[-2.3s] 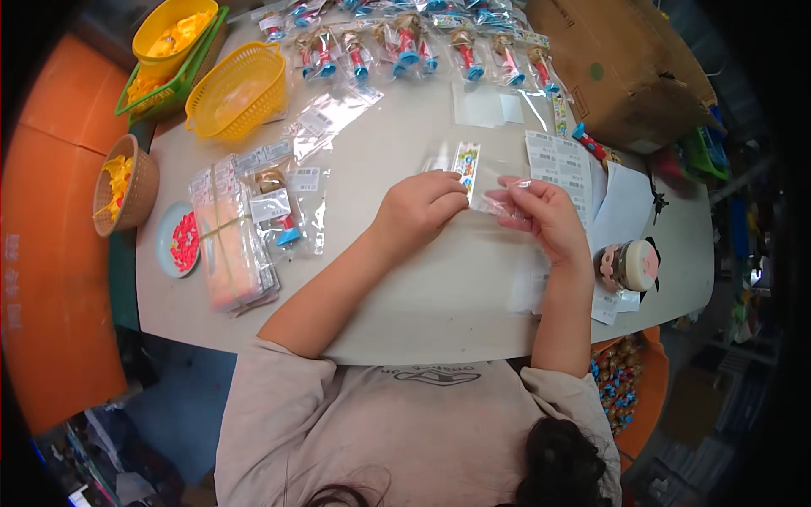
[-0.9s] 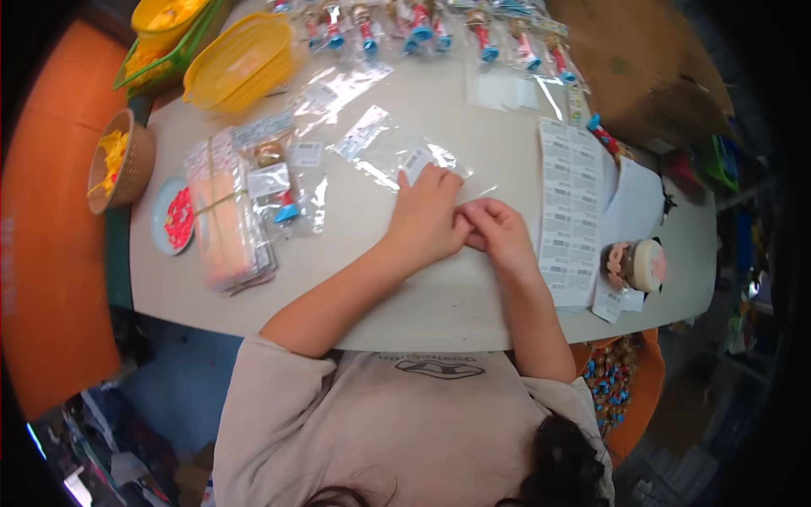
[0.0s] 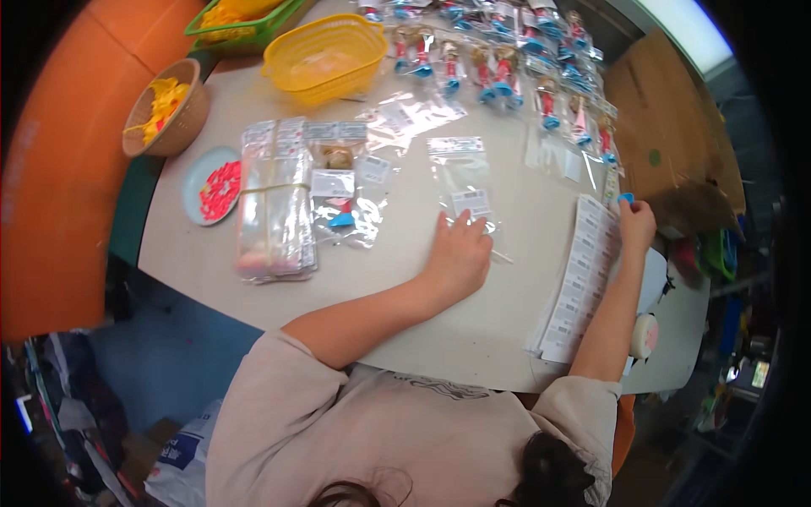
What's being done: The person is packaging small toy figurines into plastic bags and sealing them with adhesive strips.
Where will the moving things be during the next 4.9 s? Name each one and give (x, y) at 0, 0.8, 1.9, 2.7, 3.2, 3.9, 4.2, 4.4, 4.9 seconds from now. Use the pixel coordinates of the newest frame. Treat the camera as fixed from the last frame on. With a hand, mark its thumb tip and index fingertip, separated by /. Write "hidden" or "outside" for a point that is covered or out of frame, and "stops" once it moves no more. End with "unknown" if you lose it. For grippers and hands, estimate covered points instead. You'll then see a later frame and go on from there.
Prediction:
clear plastic bag with barcode label: (465, 190) (449, 183) (441, 186) (470, 162) (461, 179) (486, 158) (492, 156) (478, 157) (458, 160)
toy figurine with brown head, red body and blue base: (630, 203) (530, 231) (514, 262) (520, 247) (519, 257) (501, 230) (503, 224) (500, 222) (490, 220)
left hand: (478, 258)/(477, 246) (470, 248)/(473, 243) (478, 230)/(474, 228) (488, 233)/(486, 227) (508, 235)/(510, 229) (484, 215)/(480, 180) (473, 212)/(478, 191) (473, 211)/(471, 186) (455, 213)/(455, 182)
right hand: (623, 200)/(630, 206) (541, 263)/(554, 245) (533, 290)/(532, 280) (529, 278)/(526, 270) (523, 272)/(518, 265) (515, 253)/(503, 251) (511, 249)/(500, 246) (498, 251)/(494, 246) (489, 254)/(501, 238)

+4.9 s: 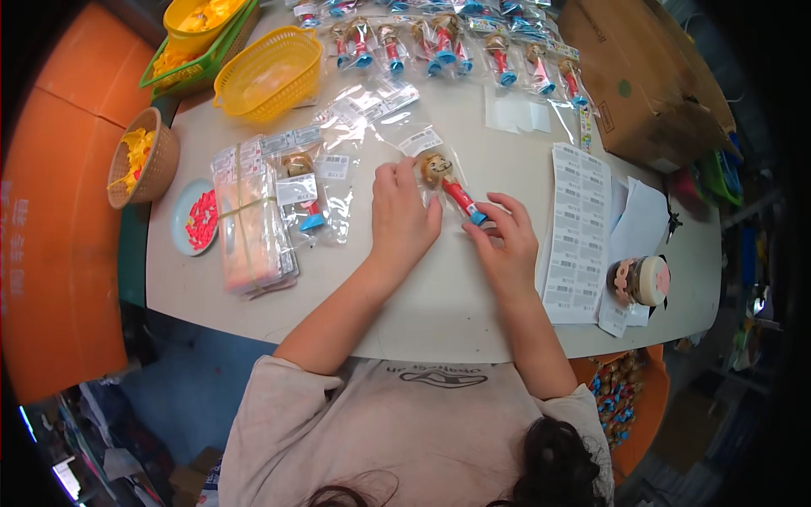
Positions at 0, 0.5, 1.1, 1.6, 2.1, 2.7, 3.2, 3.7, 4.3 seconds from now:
clear plastic bag with barcode label: (416, 137) (426, 150) (427, 156) (435, 149) (414, 159) (388, 164) (414, 162) (419, 156) (431, 159)
toy figurine with brown head, red body and blue base: (452, 189) (469, 190) (459, 195) (451, 182) (435, 182) (402, 171) (422, 168) (425, 158) (436, 163)
left hand: (426, 190)/(417, 159) (471, 208)/(471, 199) (461, 209)/(460, 201) (456, 219)/(457, 211) (453, 221)/(452, 214) (453, 207)/(451, 190) (458, 223)/(463, 213) (450, 221)/(458, 201) (446, 214)/(452, 195)
right hand: (471, 225)/(480, 206) (502, 200)/(488, 201) (474, 238)/(481, 223) (474, 230)/(482, 219) (470, 237)/(476, 219) (455, 228)/(456, 211) (449, 226)/(456, 207) (461, 230)/(454, 216) (460, 220)/(470, 197)

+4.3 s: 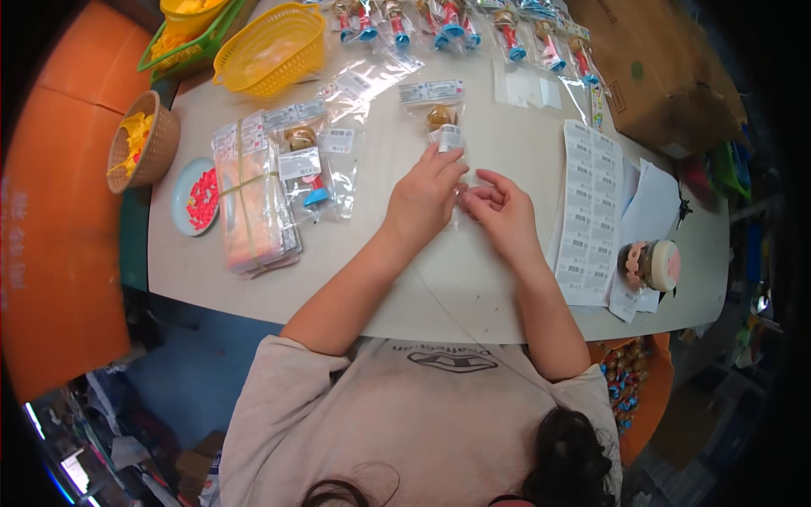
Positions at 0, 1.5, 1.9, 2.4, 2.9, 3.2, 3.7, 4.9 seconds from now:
clear plastic bag with barcode label: (440, 133) (448, 137) (449, 137) (462, 131) (462, 132) (463, 136) (461, 134) (455, 136)
toy figurine with brown head, red body and blue base: (445, 137) (449, 145) (450, 145) (461, 140) (460, 140) (460, 143) (460, 143) (454, 146)
left hand: (455, 190)/(461, 170) (458, 220)/(461, 212) (456, 219)/(460, 212) (457, 217)/(461, 204) (458, 218)/(461, 208) (455, 218)/(454, 210) (456, 225)/(456, 217) (460, 226)/(459, 216)
right hand: (470, 196)/(480, 173) (474, 200)/(458, 206) stops

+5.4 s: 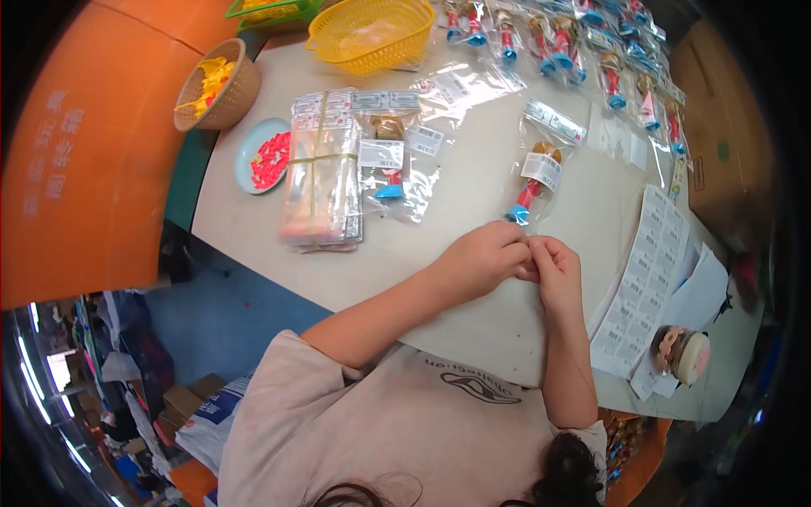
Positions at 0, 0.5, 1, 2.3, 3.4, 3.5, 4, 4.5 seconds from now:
clear plastic bag with barcode label: (539, 170) (542, 167) (542, 168) (534, 172) (540, 175) (544, 181) (550, 185) (547, 191)
toy figurine with brown head, red body and blue base: (533, 183) (539, 180) (537, 180) (529, 182) (537, 186) (540, 191) (548, 196) (545, 206)
left hand: (520, 272)/(522, 261) (519, 273)/(522, 262) (526, 260)/(530, 254) (351, 23)/(345, 26) (500, 247)/(507, 239) (500, 247)/(505, 241) (506, 256)/(506, 248) (506, 273)/(519, 259)
right hand: (537, 239)/(522, 244) (545, 234)/(528, 240) (542, 235)/(525, 237) (538, 240)/(522, 247) (559, 252)/(559, 241) (559, 255)/(575, 232) (532, 272)/(549, 227) (551, 280)/(546, 262)

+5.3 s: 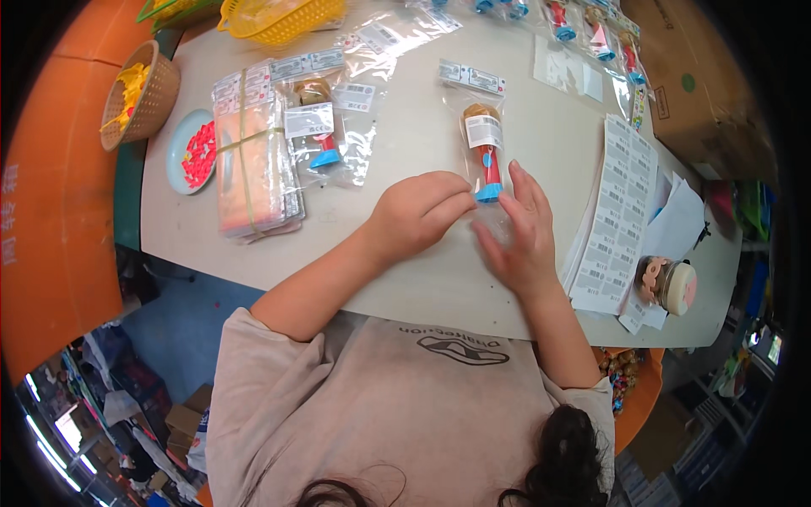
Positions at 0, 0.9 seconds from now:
clear plastic bag with barcode label: (479, 133) (461, 151)
toy figurine with brown head, red body and blue base: (487, 151) (470, 162)
left hand: (467, 210)/(469, 199) (450, 214)/(447, 204)
right hand: (485, 222)/(500, 195) (508, 224)/(497, 216)

